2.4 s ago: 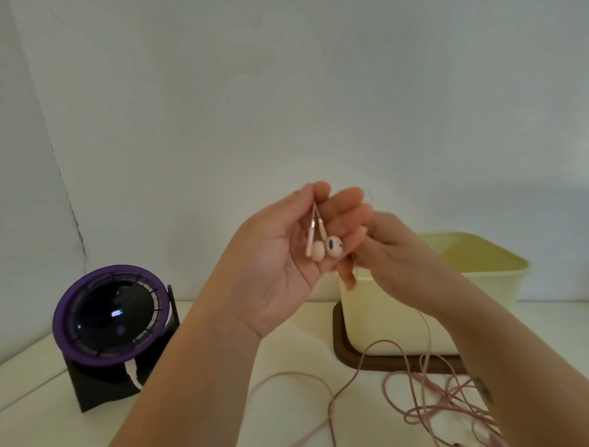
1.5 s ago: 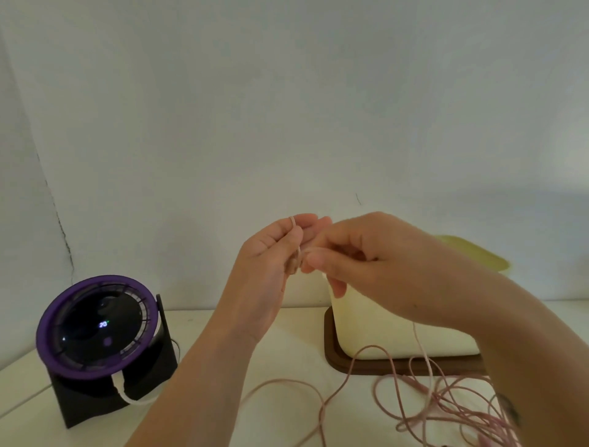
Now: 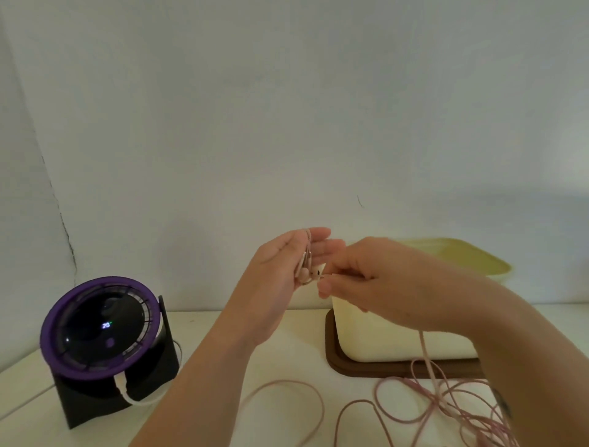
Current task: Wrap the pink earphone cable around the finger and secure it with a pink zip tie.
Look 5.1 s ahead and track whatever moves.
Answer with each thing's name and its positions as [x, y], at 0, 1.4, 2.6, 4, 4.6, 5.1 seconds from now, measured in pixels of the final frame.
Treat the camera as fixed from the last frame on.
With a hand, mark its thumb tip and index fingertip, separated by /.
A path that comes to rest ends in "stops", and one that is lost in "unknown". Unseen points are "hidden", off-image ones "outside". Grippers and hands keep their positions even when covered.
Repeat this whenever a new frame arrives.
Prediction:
pale pink earphones: [307, 263] [321, 282] [339, 275] [333, 286] [295, 228] [322, 279]
left hand: [303, 230]/[334, 236] [325, 250]/[351, 263] [338, 244]/[370, 258] [335, 253]/[362, 271] [273, 193]/[316, 181] [322, 242]/[352, 267]
right hand: [313, 276]/[336, 304] [329, 253]/[329, 271] [346, 219]/[338, 221] [338, 205]/[329, 239] [312, 253]/[307, 287] [335, 211]/[341, 243]

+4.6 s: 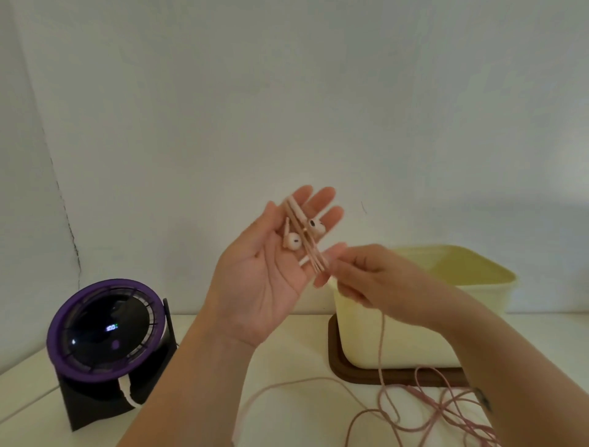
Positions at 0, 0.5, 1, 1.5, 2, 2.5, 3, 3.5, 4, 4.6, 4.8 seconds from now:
pale pink earphones: [303, 234] [328, 285] [289, 235] [323, 280] [301, 248] [328, 285] [329, 280] [331, 272] [347, 268] [332, 265] [328, 277]
left hand: [283, 200]/[325, 189] [329, 249]/[358, 274] [264, 202]/[302, 190] [312, 230]/[363, 257] [282, 216]/[316, 215] [334, 243]/[360, 297] [322, 240]/[337, 268] [317, 234]/[333, 262] [319, 233]/[337, 252] [323, 235]/[328, 272] [323, 244]/[339, 283]
right hand: [319, 259]/[314, 293] [343, 219]/[348, 250] [312, 274]/[307, 304] [348, 219]/[350, 255] [317, 282]/[314, 308] [331, 260]/[341, 265] [341, 246]/[318, 257] [331, 258]/[320, 255] [339, 254]/[329, 250] [322, 250]/[321, 258] [320, 259]/[319, 262]

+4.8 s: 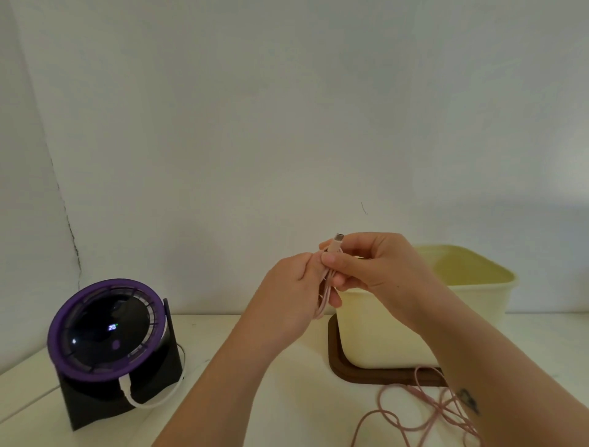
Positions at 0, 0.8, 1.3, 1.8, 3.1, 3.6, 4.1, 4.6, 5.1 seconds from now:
pale pink earphones: [328, 277] [335, 275] [268, 317] [190, 359] [209, 386] [198, 341] [327, 222] [341, 229] [342, 232]
pink cable tie: hidden hidden [225, 401] [225, 401] [253, 367] [273, 325] [365, 237] stops
pink cable tie: [221, 407] [221, 407] [221, 407] [221, 407] [233, 385] [226, 410] stops
left hand: [323, 244]/[339, 283] [343, 279]/[347, 294] [273, 323]/[279, 355] [193, 365]/[201, 388] [214, 378]/[227, 393] [203, 339]/[222, 356] [334, 229]/[360, 244] [352, 233]/[371, 248] [350, 236]/[370, 250]
right hand: [320, 259]/[319, 262] [332, 259]/[328, 251] [268, 311]/[261, 300] [216, 396]/[216, 368] [242, 385]/[247, 378] [260, 336]/[257, 332] [355, 253]/[344, 243] [360, 252]/[348, 244] [358, 245]/[359, 245]

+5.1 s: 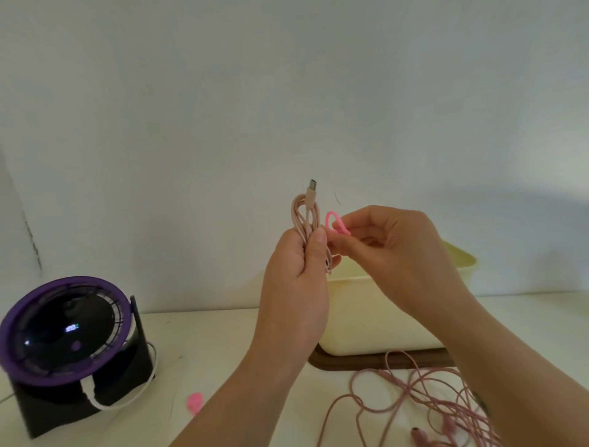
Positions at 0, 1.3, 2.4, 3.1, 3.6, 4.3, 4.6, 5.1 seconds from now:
pale pink earphones: [308, 219] [274, 233] [308, 306] [315, 272] [316, 248] [353, 290] [359, 293] [292, 228]
pink cable tie: [336, 224] [309, 219] [338, 300] [347, 299] [337, 281] [346, 284] [342, 280] [292, 237]
left hand: [316, 223]/[337, 237] [280, 217]/[290, 217] [330, 267]/[343, 295] [318, 235]/[343, 264] [313, 224]/[319, 246] [357, 263]/[342, 293] [345, 268]/[339, 296] [277, 220]/[296, 231]
right hand: [323, 231]/[324, 232] [364, 243]/[337, 228] [303, 260]/[278, 255] [311, 253]/[295, 226] [319, 240]/[306, 200] [345, 308]/[339, 299] [340, 268]/[339, 270] [304, 259]/[301, 243]

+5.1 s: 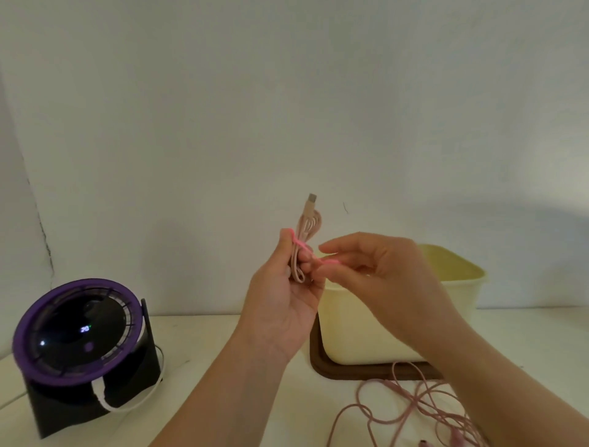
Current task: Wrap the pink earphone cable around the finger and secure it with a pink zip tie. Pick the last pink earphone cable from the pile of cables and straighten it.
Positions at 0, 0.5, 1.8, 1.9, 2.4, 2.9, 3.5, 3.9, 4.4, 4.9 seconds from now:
pale pink earphones: [305, 238] [328, 266] [338, 250] [346, 256] [343, 258] [339, 258] [336, 292] [329, 289] [344, 268] hidden
pink cable tie: [305, 246] [320, 276] [338, 252] [346, 248] [347, 255] [348, 256] [355, 286] [342, 288] [356, 261] hidden
left hand: [289, 229]/[308, 241] [344, 259]/[360, 281] [342, 256]/[355, 239] [339, 252]/[356, 239] [341, 254]/[355, 246] [341, 253]/[344, 251] [355, 274]/[358, 281] [345, 279]/[350, 286] [331, 253]/[350, 264] [354, 300]/[354, 267]
right hand: [317, 269]/[315, 253] [328, 274]/[335, 268] [354, 254]/[342, 256] [358, 247]/[343, 253] [348, 259]/[345, 256] [342, 259]/[338, 257] [357, 269]/[343, 261] [347, 267]/[336, 261] [368, 244]/[359, 238] [395, 255]/[381, 246]

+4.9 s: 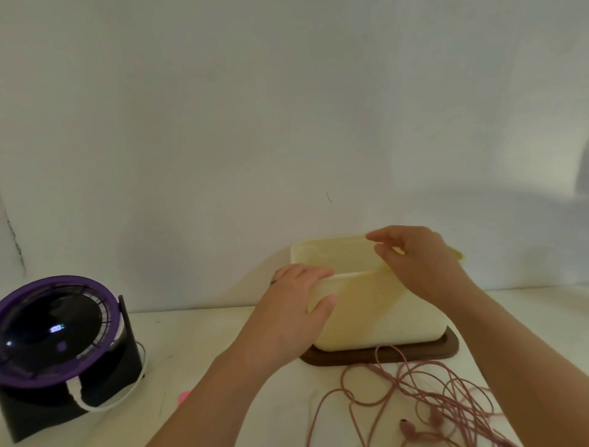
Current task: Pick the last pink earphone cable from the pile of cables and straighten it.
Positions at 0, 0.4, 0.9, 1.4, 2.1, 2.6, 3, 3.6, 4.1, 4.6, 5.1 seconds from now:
dark pink earphones: [423, 401] [423, 401] [423, 401] outside [366, 368] [453, 421] [444, 445] outside outside outside outside
left hand: [337, 288]/[336, 256] [385, 333]/[398, 324] outside [307, 319]/[318, 343] [229, 254]/[240, 267] [293, 276]/[283, 290] [302, 284]/[286, 263] [362, 290]/[343, 237] [237, 326]/[253, 309] [350, 260]/[371, 263] [344, 438]/[341, 405]
right hand: [377, 242]/[364, 234] [387, 314]/[377, 313] outside outside outside/[583, 258] [570, 363]/[588, 371] [532, 311]/[571, 350] [424, 302]/[413, 337] [541, 299]/[544, 335] [438, 379]/[415, 335] [455, 374]/[458, 385]

